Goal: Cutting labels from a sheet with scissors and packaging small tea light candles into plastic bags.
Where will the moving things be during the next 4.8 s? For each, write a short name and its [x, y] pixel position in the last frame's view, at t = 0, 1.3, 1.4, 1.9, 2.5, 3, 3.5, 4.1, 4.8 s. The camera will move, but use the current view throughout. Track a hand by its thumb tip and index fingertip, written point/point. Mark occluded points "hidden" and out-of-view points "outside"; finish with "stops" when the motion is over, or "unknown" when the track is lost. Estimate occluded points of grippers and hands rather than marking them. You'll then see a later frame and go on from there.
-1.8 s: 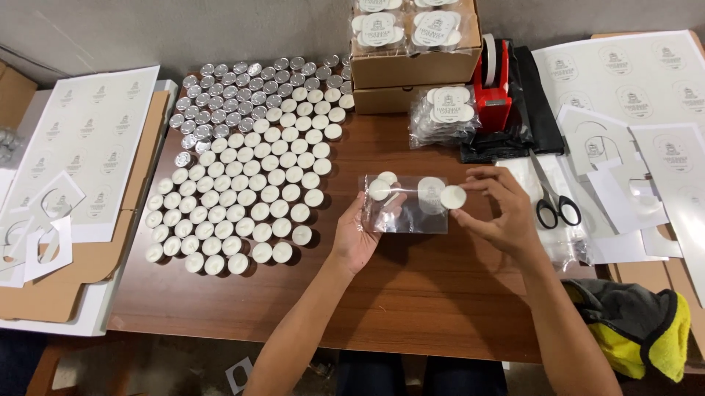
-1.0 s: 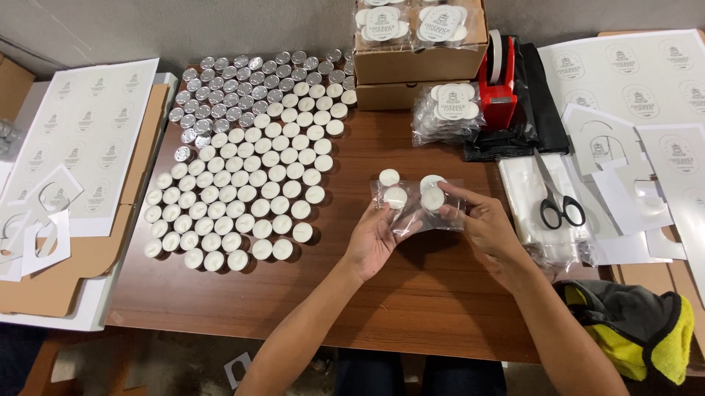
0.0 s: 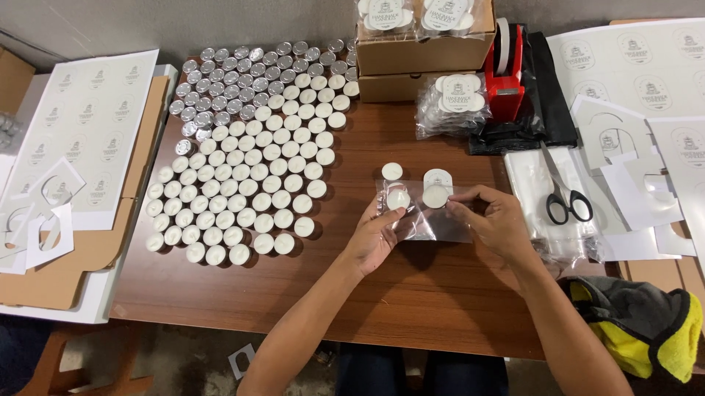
clear plastic bag: [425, 210] [379, 174] [376, 172] [396, 189] [418, 205] [421, 205] [421, 206] [422, 207] [427, 208]
white tea light candle: [398, 199] [349, 172] [346, 171] [365, 181] [392, 195] [392, 195] [394, 196] [397, 198] [400, 197]
white tea light candle: [435, 197] [370, 162] [367, 160] [387, 175] [416, 195] [416, 194] [418, 193] [420, 196] [425, 196]
white tea light candle: hidden [396, 191] [396, 191] [464, 176] [435, 211] [433, 210] [427, 217] [412, 217] [409, 217]
left hand: [405, 210]/[402, 192] [341, 176]/[345, 163] [339, 174]/[343, 161] [361, 178]/[370, 169] [390, 196]/[396, 179] [393, 200]/[402, 182] [391, 204]/[398, 183] [398, 208]/[404, 184] [409, 221]/[406, 182]
right hand: [448, 206]/[449, 201] [432, 196]/[438, 186] [409, 205]/[424, 186] [457, 195]/[469, 171] [441, 228]/[433, 197] [443, 218]/[436, 194] [444, 217]/[439, 204] [449, 217]/[423, 217] [450, 213]/[426, 205]

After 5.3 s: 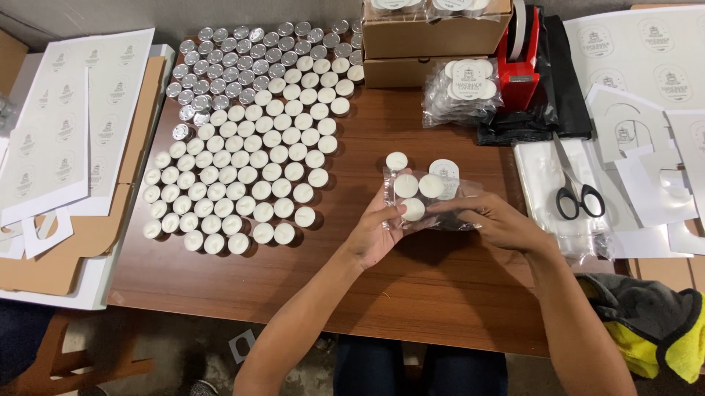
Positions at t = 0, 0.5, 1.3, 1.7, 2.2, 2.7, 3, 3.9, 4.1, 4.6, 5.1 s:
clear plastic bag: [432, 199] [432, 198] [420, 196] [385, 164] [387, 168] [416, 189] [426, 198] [420, 191] [412, 179] [430, 184] [428, 190]
white tea light candle: [405, 186] [401, 184] [396, 186] [355, 163] [357, 166] [387, 179] [398, 186] [394, 184] [379, 178] [409, 201] [419, 211]
white tea light candle: [431, 186] [425, 188] [422, 184] [377, 152] [381, 156] [412, 176] [424, 186] [417, 177] [401, 166] [420, 183] [419, 195]
white tea light candle: [412, 209] [407, 208] [399, 209] [363, 186] [364, 188] [389, 202] [398, 210] [397, 207] [388, 201] [431, 212] [444, 210]
white tea light candle: [397, 162] [397, 162] [397, 162] [397, 162] [435, 168] [454, 186] [449, 206] [420, 201] [410, 190] [446, 193] [446, 196]
left hand: [408, 207]/[408, 170] [402, 198]/[409, 173] [401, 195]/[408, 172] [343, 154]/[366, 151] [343, 163]/[368, 150] [378, 180]/[397, 164] [393, 187]/[411, 170] [391, 187]/[403, 168] [378, 190]/[383, 169] [400, 194]/[397, 182] [409, 188]/[414, 179]
right hand: [455, 210]/[427, 207] [460, 204]/[442, 196] [461, 192]/[441, 181] [452, 174]/[451, 165] [419, 172]/[429, 154] [456, 204]/[455, 179] [453, 220]/[441, 194] [464, 186]/[451, 180] [485, 180]/[463, 169] [452, 181]/[450, 177] [448, 180]/[441, 174]

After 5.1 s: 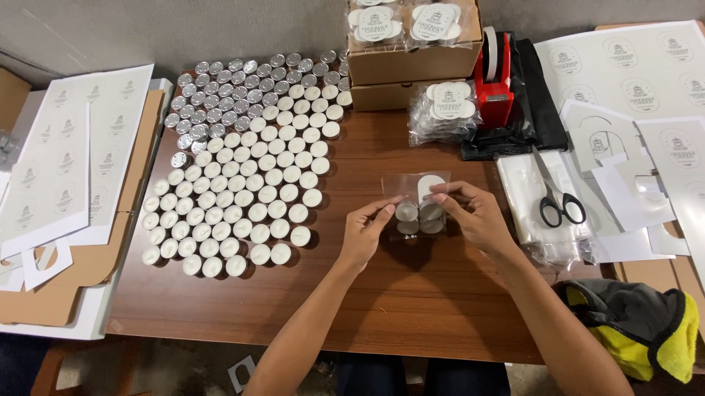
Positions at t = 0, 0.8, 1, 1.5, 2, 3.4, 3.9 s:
clear plastic bag: [415, 207] [411, 214] [408, 212] [411, 214] [414, 218] [409, 219] [413, 227]
white tea light candle: [408, 227] [401, 232] [400, 231] [400, 236] [399, 238] hidden hidden
white tea light candle: [431, 224] [423, 230] [422, 231] [423, 237] [421, 241] hidden hidden
white tea light candle: [431, 211] [424, 216] [423, 216] [423, 222] [422, 228] hidden hidden
white printed label: [431, 188] [431, 192] [434, 193] [464, 185] [421, 170] [409, 226] [412, 235]
left hand: [397, 205]/[402, 196] [393, 206]/[406, 200] [392, 206]/[406, 200] [394, 209]/[408, 202] [395, 212]/[410, 204] [390, 205]/[405, 199] [396, 216]/[413, 211]
right hand: [432, 197]/[426, 190] [445, 197]/[440, 175] [440, 215]/[433, 178] [461, 192]/[460, 167] [430, 163]/[429, 145] [408, 206]/[415, 200] [425, 194]/[426, 205]

